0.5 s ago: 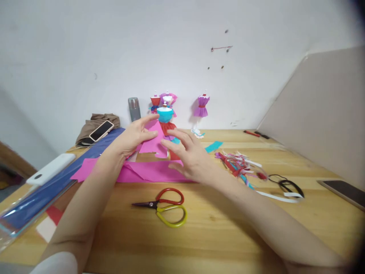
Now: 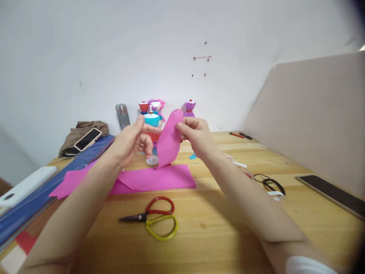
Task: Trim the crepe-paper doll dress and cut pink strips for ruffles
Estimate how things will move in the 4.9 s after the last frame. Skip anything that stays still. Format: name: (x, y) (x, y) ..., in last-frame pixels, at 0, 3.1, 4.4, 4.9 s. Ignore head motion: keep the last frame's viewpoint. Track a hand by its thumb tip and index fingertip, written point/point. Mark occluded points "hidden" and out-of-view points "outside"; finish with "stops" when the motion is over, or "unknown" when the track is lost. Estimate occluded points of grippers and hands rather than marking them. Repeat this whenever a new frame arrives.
pink crepe-paper strip with a ragged end: (169, 139) (92, 132) (123, 126) (118, 133)
right hand: (173, 124)/(181, 134) (146, 187)/(132, 161) (168, 178)/(162, 171) (144, 187)/(140, 181)

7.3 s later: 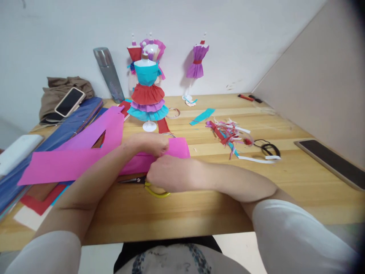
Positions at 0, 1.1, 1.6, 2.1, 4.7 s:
scissors with red and yellow handles: hidden (197, 155) (213, 140) (221, 144) (210, 150)
long pink crepe-paper sheet: (94, 163) (94, 163) (94, 163) (125, 163) (134, 157)
left hand: (156, 153)/(156, 157) (154, 139)/(152, 140) (154, 143)/(154, 144) (161, 139)/(161, 145) (175, 120)/(176, 123)

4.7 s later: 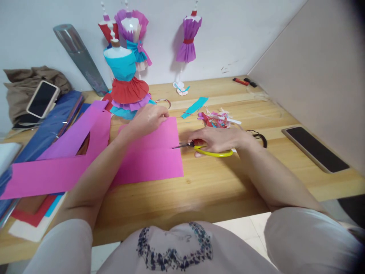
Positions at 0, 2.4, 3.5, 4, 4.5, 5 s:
scissors with red and yellow handles: (200, 148) (194, 146) (192, 147) (187, 149) stops
right hand: (192, 155)/(192, 150) (187, 154)/(191, 150) (186, 153)/(182, 150) (179, 156)/(181, 152) (183, 152)/(180, 154) (180, 155)/(181, 151)

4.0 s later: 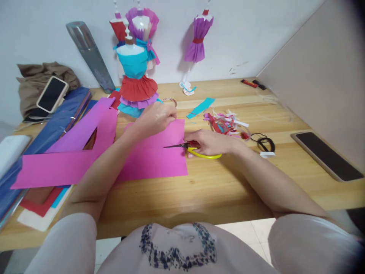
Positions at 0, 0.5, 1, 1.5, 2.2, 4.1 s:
scissors with red and yellow handles: (192, 148) (191, 147) (190, 148) (188, 148) (181, 147) (169, 146)
long pink crepe-paper sheet: (125, 164) (125, 165) (125, 165) (124, 166) (122, 167) (118, 169)
right hand: (184, 155)/(186, 152) (187, 152)/(184, 154) (185, 155)/(186, 150) (180, 155)/(181, 149) (173, 153)/(184, 150) (163, 154)/(152, 145)

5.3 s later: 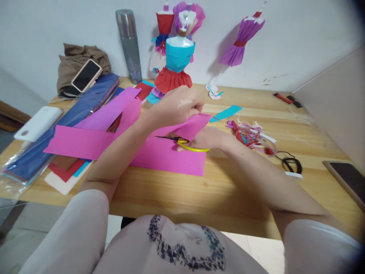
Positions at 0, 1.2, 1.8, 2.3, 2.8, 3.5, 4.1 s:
scissors with red and yellow handles: (182, 142) (171, 141) (181, 141) (191, 142) (216, 140) (233, 146) (233, 146)
pink crepe-paper strip with a ragged end: (131, 117) (131, 117) (131, 117) (131, 117) (131, 117) (131, 117) (123, 134)
short pink crepe-paper strip: (187, 126) (186, 124) (185, 123) (184, 123) (214, 179) (193, 160) (169, 190)
left hand: (195, 108)/(194, 115) (193, 106)/(192, 113) (195, 102)/(189, 112) (200, 94)/(190, 107) (218, 160)/(211, 168) (191, 148)/(195, 146) (125, 133)/(128, 134)
right hand: (174, 148)/(167, 137) (165, 143)/(156, 136) unknown

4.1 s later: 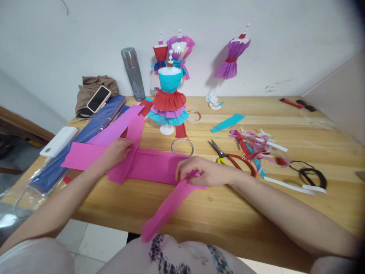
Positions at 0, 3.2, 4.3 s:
pink crepe-paper strip with a ragged end: (128, 148) (180, 165) (165, 166)
short pink crepe-paper strip: (170, 204) (174, 166) (175, 153)
left hand: (131, 147)/(133, 148) (162, 117)/(164, 142) (180, 146)/(176, 147)
right hand: (190, 183)/(184, 190) (178, 146)/(174, 149) (179, 136)/(185, 136)

